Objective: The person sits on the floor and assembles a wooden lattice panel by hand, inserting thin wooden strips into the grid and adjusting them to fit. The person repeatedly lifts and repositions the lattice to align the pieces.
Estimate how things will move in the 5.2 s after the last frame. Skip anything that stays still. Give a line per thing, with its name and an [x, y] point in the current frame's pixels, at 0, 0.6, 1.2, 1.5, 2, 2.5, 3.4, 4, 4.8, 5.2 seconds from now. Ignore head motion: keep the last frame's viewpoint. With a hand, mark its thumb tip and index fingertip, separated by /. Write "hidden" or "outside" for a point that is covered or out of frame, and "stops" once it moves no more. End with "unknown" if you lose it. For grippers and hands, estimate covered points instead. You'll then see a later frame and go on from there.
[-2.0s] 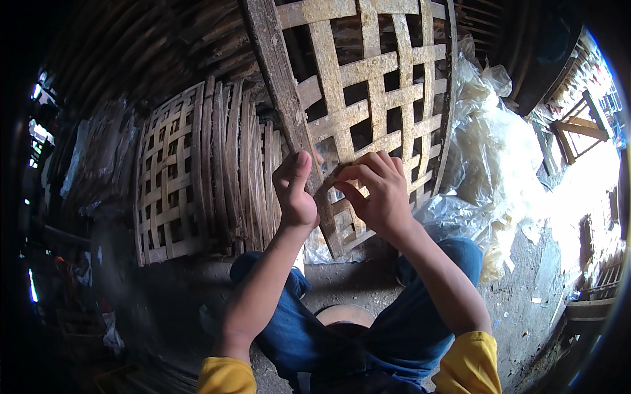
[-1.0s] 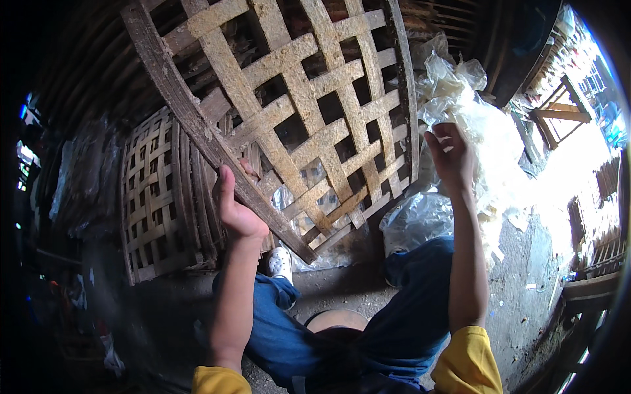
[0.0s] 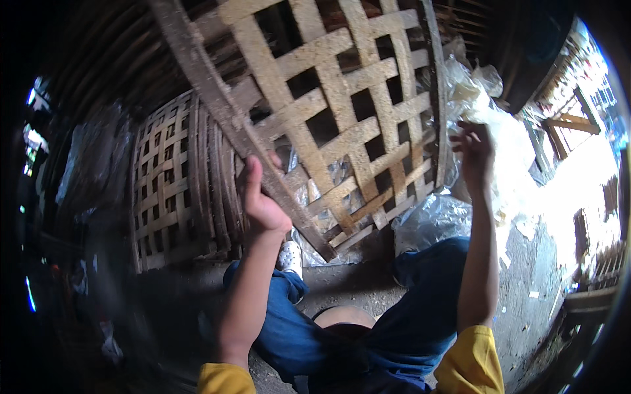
woven bamboo lattice panel: [335, 101] [357, 100] [417, 123] [418, 130] [393, 126] [381, 115] [415, 128] [418, 150] [421, 146] [355, 111]
left hand: [245, 158]/[265, 152] [271, 155]/[292, 161] [345, 172]/[352, 176] [354, 174]/[355, 181] [329, 159]/[334, 170] [304, 155]/[318, 160] [344, 170]/[353, 156] [350, 187]/[349, 185] [355, 181]/[342, 194] [287, 151]/[297, 163]
right hand: [461, 133]/[462, 127] [449, 130]/[453, 124] [365, 149]/[368, 138] [371, 148]/[370, 145] [435, 129]/[427, 139] [397, 144]/[406, 129] [361, 161]/[365, 151] [377, 150]/[374, 130] [410, 132]/[402, 123] [463, 128]/[455, 129]

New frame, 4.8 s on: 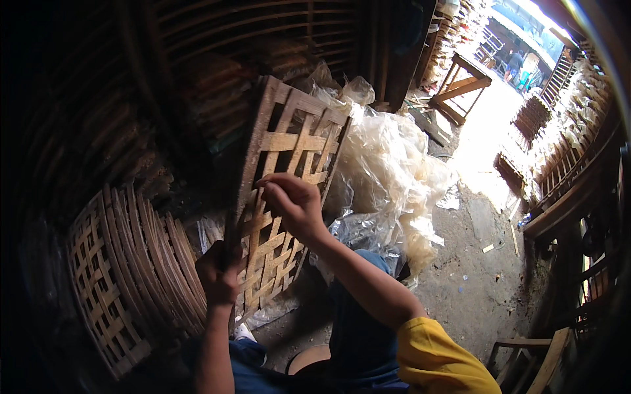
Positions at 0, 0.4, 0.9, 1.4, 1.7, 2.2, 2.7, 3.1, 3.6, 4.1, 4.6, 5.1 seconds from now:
woven bamboo lattice panel: [286, 192] [221, 183] [219, 181] [225, 180] [219, 182] [197, 209] [190, 197] [208, 200] [212, 197] [208, 200] stops
left hand: [238, 247]/[235, 260] [178, 239]/[191, 246] [157, 246]/[163, 233] [154, 243]/[167, 237] [159, 244]/[168, 229] [224, 253]/[213, 215] [196, 247]/[186, 226] [184, 256]/[183, 228] [178, 263]/[179, 233] [183, 267]/[183, 232] [183, 265]/[183, 232] [182, 267]/[178, 233]
right hand: [267, 187]/[259, 180] [326, 156]/[319, 159] [302, 172]/[318, 156] [306, 178]/[310, 172] [317, 174]/[318, 169] [253, 238]/[257, 232] [235, 287]/[219, 264] [286, 189]/[282, 172] [306, 183]/[299, 170] [302, 185]/[296, 173] [301, 184]/[301, 175] [334, 166]/[332, 160]

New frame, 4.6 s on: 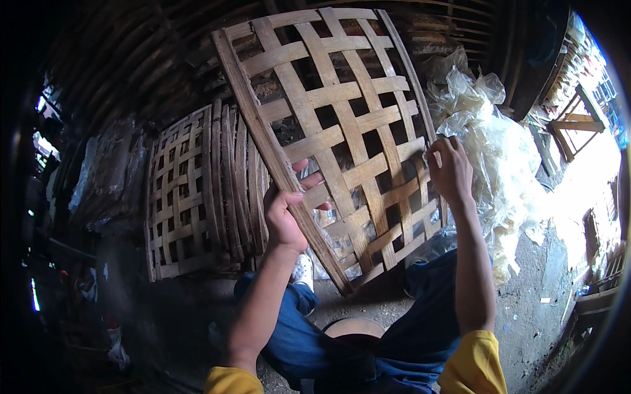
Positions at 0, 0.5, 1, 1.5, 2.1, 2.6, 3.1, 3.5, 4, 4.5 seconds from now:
right hand: [432, 157]/[435, 148] [468, 152]/[466, 145] [469, 158]/[473, 146] [429, 162]/[428, 139] [428, 155]/[426, 149] [467, 157]/[469, 153] [466, 162]/[470, 149] [375, 205]/[372, 187] [336, 222]/[326, 209] [338, 225]/[334, 219]

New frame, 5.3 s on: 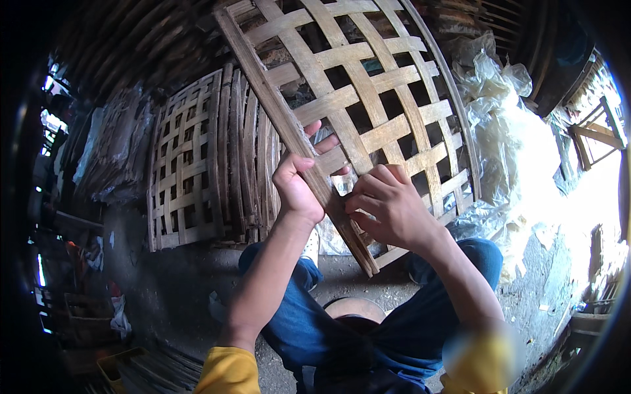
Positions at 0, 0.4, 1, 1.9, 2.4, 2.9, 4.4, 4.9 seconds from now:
woven bamboo lattice panel: [367, 110] [366, 108] [365, 111] [349, 109] [357, 105] [361, 102] [408, 119] [416, 127]
left hand: [305, 158]/[316, 122] [304, 157]/[317, 120] [302, 156]/[317, 121] [287, 158]/[292, 112] [299, 157]/[309, 116] [305, 163]/[321, 122] [347, 173]/[369, 143] [352, 179]/[374, 154]
right hand: [362, 218]/[356, 209] [357, 212]/[352, 200] [368, 200]/[369, 192] [434, 162]/[439, 151] [355, 208]/[349, 199] [348, 206]/[350, 199] [373, 167]/[367, 140] [371, 168]/[370, 148]

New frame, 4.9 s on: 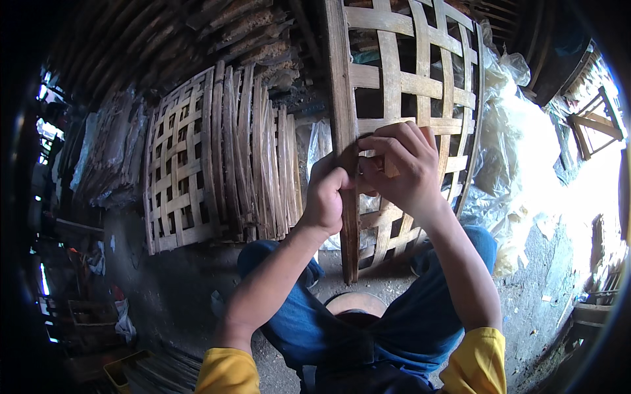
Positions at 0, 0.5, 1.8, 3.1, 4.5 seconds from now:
woven bamboo lattice panel: [414, 120] [413, 120] [423, 121] [333, 98] [355, 104]
left hand: [348, 176]/[370, 149] [348, 177]/[371, 149] [351, 181]/[375, 160] [269, 149]/[279, 104] [288, 153]/[302, 110]
right hand: [368, 165]/[365, 143] [385, 152]/[380, 142] [372, 162]/[370, 145] [490, 118]/[498, 108] [364, 191]/[362, 188]

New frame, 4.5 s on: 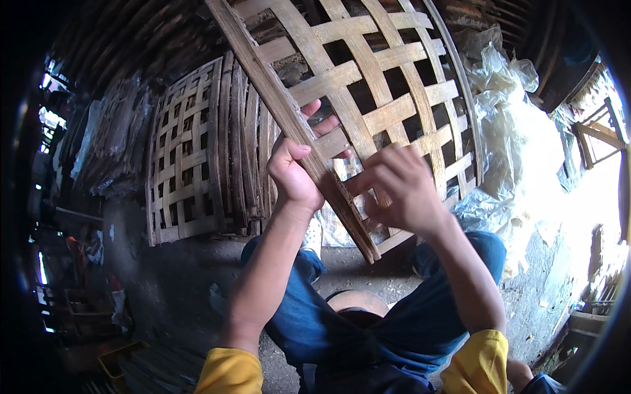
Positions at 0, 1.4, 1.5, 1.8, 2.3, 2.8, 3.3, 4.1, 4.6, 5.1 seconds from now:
woven bamboo lattice panel: [370, 98] [343, 102] [344, 104] [342, 105] [339, 109] [331, 100] [338, 100] [367, 86] [409, 140] [419, 104]
left hand: [300, 144]/[314, 102] [265, 143]/[272, 101] [266, 143]/[273, 101] [264, 139]/[273, 97] [259, 140]/[267, 101] [254, 138]/[260, 101] [263, 136]/[269, 100] [334, 146]/[343, 115] [327, 121]/[326, 105] [304, 106]/[321, 111]
right hand: [375, 187]/[373, 184] [503, 128]/[505, 120] [498, 130]/[501, 120] [476, 139]/[470, 120] [474, 137]/[470, 126] [518, 131]/[517, 124] [508, 124]/[509, 125] [346, 212]/[372, 145] [478, 155]/[458, 118] [533, 170]/[505, 114]

